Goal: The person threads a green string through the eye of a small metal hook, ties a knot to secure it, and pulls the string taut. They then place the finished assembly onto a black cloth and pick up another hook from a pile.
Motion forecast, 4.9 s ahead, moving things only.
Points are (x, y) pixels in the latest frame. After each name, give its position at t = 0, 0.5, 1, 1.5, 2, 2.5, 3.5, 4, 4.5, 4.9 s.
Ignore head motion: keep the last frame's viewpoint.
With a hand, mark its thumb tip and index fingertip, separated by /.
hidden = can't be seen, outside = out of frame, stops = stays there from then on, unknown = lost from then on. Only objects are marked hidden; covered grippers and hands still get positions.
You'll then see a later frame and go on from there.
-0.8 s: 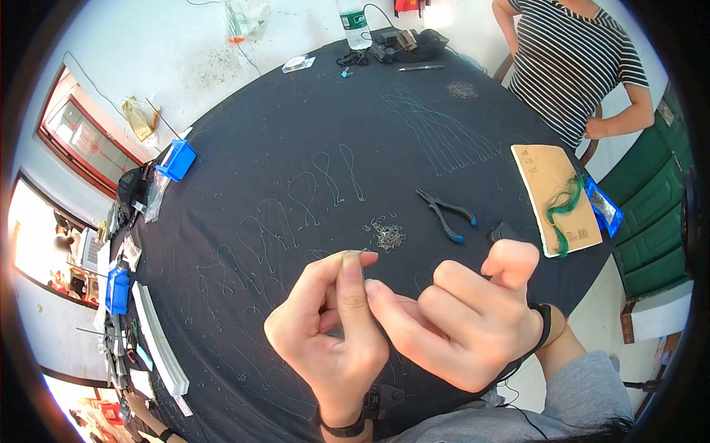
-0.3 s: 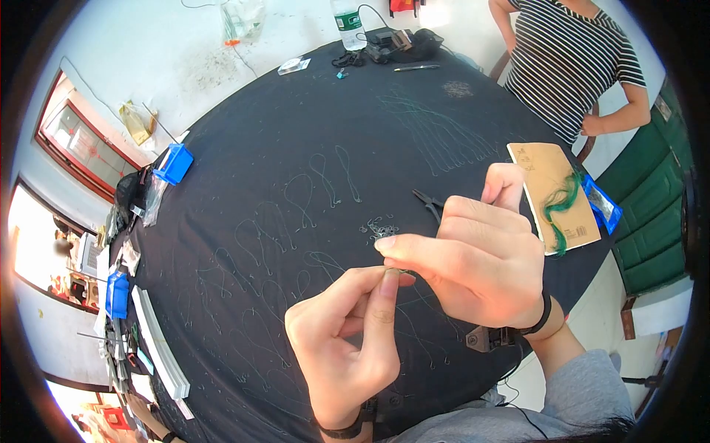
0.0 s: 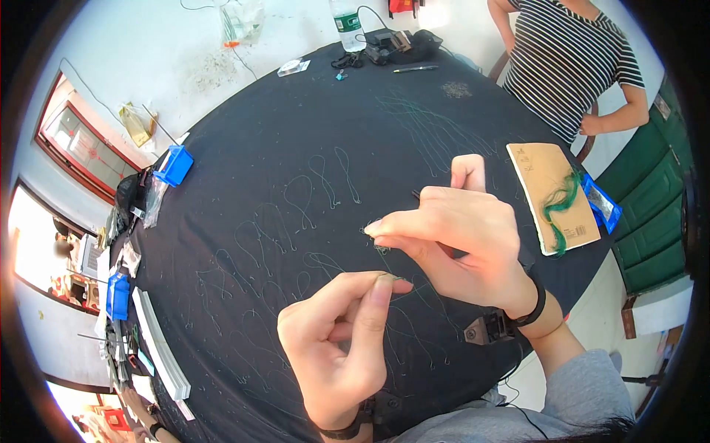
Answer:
green string: (379, 256) (338, 268) (343, 268) (349, 267) (365, 264) (373, 262) (384, 260) (402, 242) (434, 216) (461, 193)
small metal hook: (395, 277) (333, 268) (335, 258) (346, 260) (358, 265) (366, 262) (371, 269) stops
left hand: (383, 280)/(391, 282) (319, 271)/(331, 267) (321, 261)/(337, 258) (331, 258)/(347, 257) (345, 261)/(358, 263) (354, 264)/(361, 265) (360, 270)/(371, 270) stops
right hand: (392, 241)/(387, 233) (371, 279)/(366, 275) (390, 299)/(377, 284) (382, 317)/(377, 298) (386, 281)/(380, 257) (399, 268)/(397, 260) (408, 257)/(411, 248) (443, 213)/(445, 209) (507, 153)/(498, 155) (558, 118)/(540, 112)

